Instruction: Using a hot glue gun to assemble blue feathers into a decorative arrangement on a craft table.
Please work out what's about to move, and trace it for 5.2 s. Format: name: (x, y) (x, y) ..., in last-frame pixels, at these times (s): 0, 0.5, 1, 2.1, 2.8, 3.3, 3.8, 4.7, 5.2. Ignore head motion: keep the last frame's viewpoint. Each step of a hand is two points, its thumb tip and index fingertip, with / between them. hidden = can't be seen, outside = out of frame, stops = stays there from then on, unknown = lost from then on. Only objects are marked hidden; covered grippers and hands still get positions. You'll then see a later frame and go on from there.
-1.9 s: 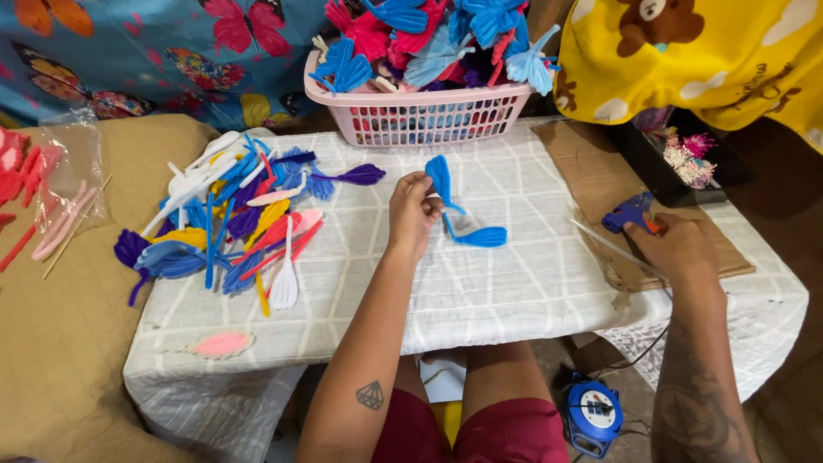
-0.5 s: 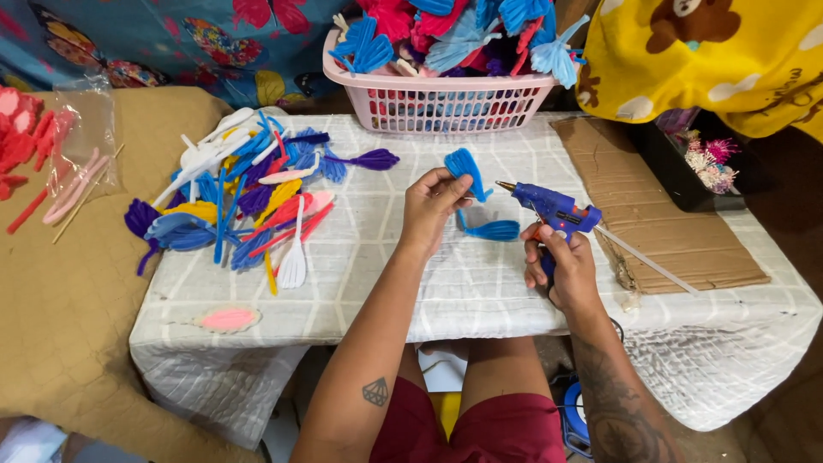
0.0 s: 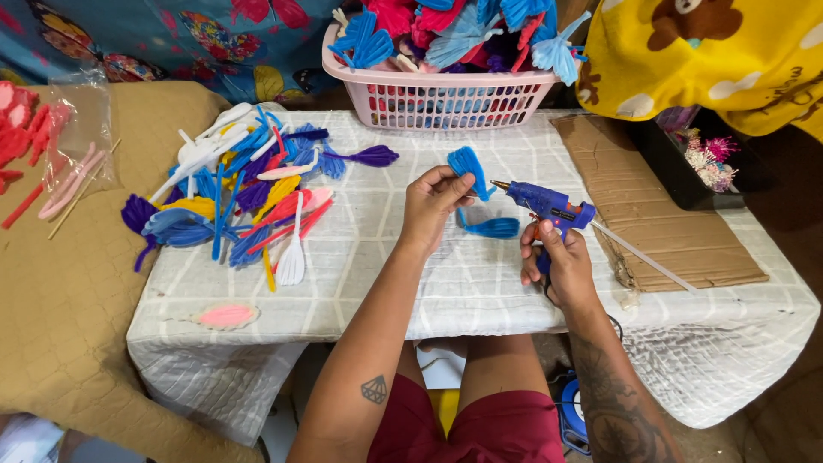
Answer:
blue hot glue gun: (547, 206) (547, 207) (546, 208) (542, 211) (606, 196) (636, 200) (638, 206) stops
bright blue pipe-cleaner feather: (468, 167) (471, 170) (469, 169) (459, 163) (450, 158) (453, 159) (449, 160) (464, 168) (460, 176)
bright blue pipe-cleaner feather: (495, 228) (495, 228) (495, 228) (495, 228) (495, 228) (495, 228) (502, 219) (502, 176) (513, 175)
left hand: (473, 175)/(467, 175) (479, 178)/(473, 178) (476, 176)/(470, 176) (463, 170)/(460, 172) (455, 165)/(453, 165) (457, 171)/(455, 164) (452, 166)/(450, 164) (470, 173)/(465, 171) (460, 176)/(461, 185)
right hand: (547, 219)/(524, 238) (545, 219)/(526, 241) (544, 220)/(529, 246) (540, 222)/(529, 251) (594, 225)/(580, 204) (627, 220)/(654, 200) (492, 232)/(492, 211) (501, 185)/(510, 177) (517, 182)/(516, 183)

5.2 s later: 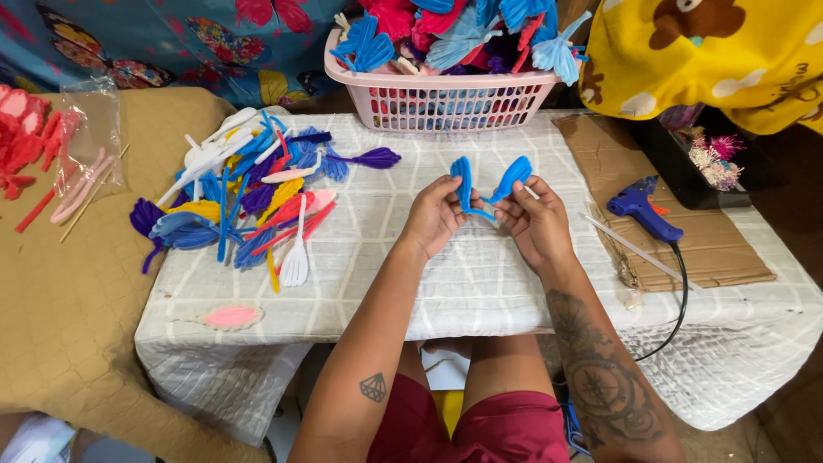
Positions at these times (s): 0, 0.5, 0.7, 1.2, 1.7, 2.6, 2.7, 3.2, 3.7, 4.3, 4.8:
bright blue pipe-cleaner feather: (460, 177) (464, 170) (470, 172) (471, 173) (472, 174) stops
left hand: (461, 178)/(461, 187) (466, 172)/(465, 175) (476, 178)/(471, 177) (478, 180)/(473, 175) (479, 180)/(474, 175) (484, 190)/(481, 179) stops
right hand: (518, 183)/(517, 184) (516, 182)/(520, 175) (508, 186)/(516, 175) (505, 188)/(512, 174) (497, 194)/(506, 176) (500, 190)/(508, 183) (500, 191)/(508, 183) (497, 193)/(504, 184) (495, 193)/(498, 189) (492, 193)/(492, 196) (491, 194)/(492, 199)

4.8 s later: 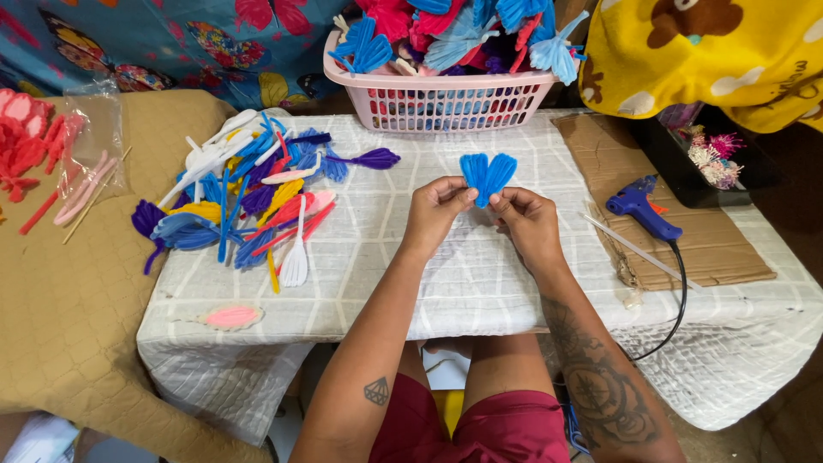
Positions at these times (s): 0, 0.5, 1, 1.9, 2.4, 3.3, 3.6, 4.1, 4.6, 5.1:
bright blue pipe-cleaner feather: (475, 172) (475, 173) (475, 173) (472, 172) (460, 163) (465, 164) (462, 162) (464, 166) (468, 164) (465, 171)
bright blue pipe-cleaner feather: (500, 172) (499, 172) (499, 172) (498, 170) (485, 159) (489, 161) (487, 160) (489, 164) stops
right hand: (489, 194)/(489, 199) (490, 194)/(491, 201) (490, 194)/(490, 199) (493, 191)/(493, 196) (481, 181)/(484, 185) (482, 184)/(484, 189) (483, 183)/(481, 185) (481, 186)/(482, 189) stops

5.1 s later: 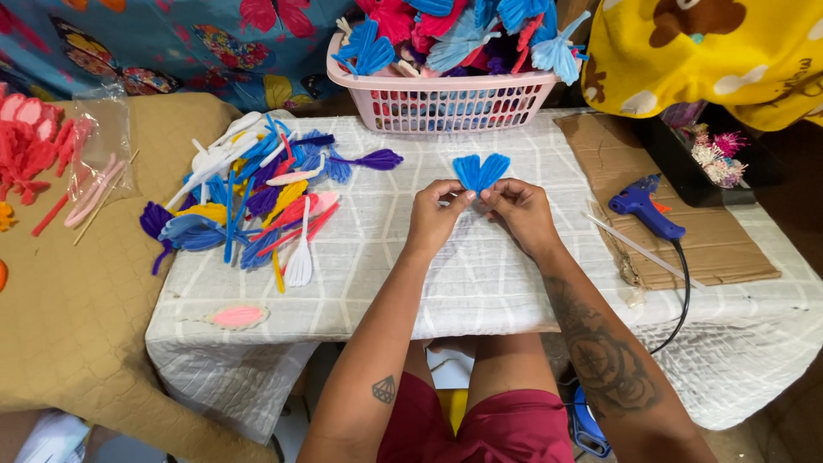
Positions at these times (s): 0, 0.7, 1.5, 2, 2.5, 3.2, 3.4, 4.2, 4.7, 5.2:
right hand: (482, 190)/(486, 193) (481, 191)/(484, 196) (479, 195)/(484, 200) (480, 192)/(484, 195) (481, 189)/(483, 193) (474, 201)/(474, 199) stops

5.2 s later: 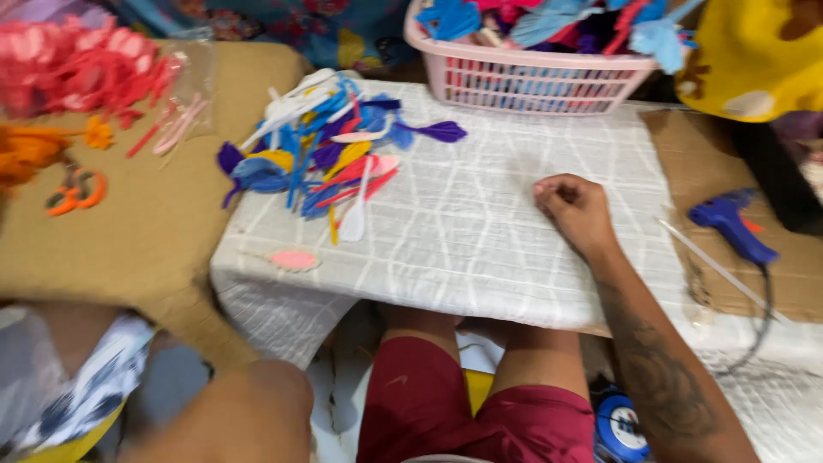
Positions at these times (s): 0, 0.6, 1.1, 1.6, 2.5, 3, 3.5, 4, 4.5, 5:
light blue pipe-cleaner feather: (257, 168) (257, 173) (379, 123) (516, 166) (513, 171) (507, 172) (500, 175) (517, 176) (540, 166) (538, 169)
medium blue pipe-cleaner feather: (266, 183) (266, 183) (266, 183) (266, 183) (266, 183) (266, 183) (266, 183) (266, 183) (266, 183) (249, 158)
left hand: (320, 229)/(302, 256) (246, 173)/(241, 160) (372, 119)/(364, 107) (522, 163)/(519, 164) (526, 156)/(526, 162) (526, 148)/(523, 148) (514, 153)/(509, 159) (530, 171)/(526, 157) (403, 162)/(399, 137) (260, 165)/(255, 157)
right hand: (537, 191)/(537, 188) (533, 194)/(530, 194) (535, 179)/(530, 177) (520, 185)/(518, 181) (512, 191)/(511, 202) (500, 208)/(502, 193) (502, 204)/(504, 198) (510, 197)/(514, 192) (541, 177)/(543, 174) (536, 177)/(540, 174)

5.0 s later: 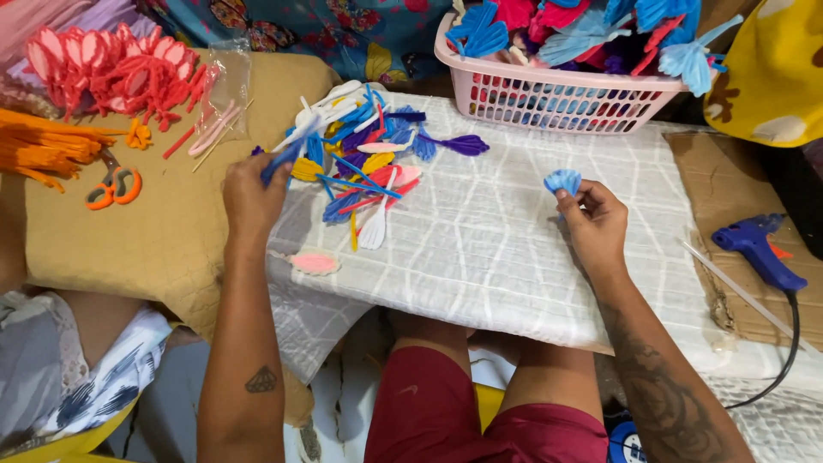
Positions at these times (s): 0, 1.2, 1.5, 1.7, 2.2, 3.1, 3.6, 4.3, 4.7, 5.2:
light blue pipe-cleaner feather: (562, 183) (566, 185) (565, 186) (563, 188) (558, 202) (546, 193) (549, 213) stops
medium blue pipe-cleaner feather: (282, 159) (324, 170) stops
left hand: (291, 167)/(286, 159) (311, 176)/(296, 147) (346, 220)/(335, 198) (344, 194)/(339, 170) (407, 159)/(401, 148) (555, 203)/(555, 196) (554, 221)/(558, 220) (561, 228)/(561, 230) (562, 232)/(564, 234) (555, 236)/(560, 235)
right hand: (560, 191)/(564, 187) (564, 192)/(569, 183) (565, 193)/(569, 185) (562, 194)/(567, 184) (567, 204)/(565, 191) (547, 197)/(546, 194) (550, 192)/(551, 197) (544, 202)/(551, 195) (542, 207)/(542, 204) (542, 214)/(541, 210)

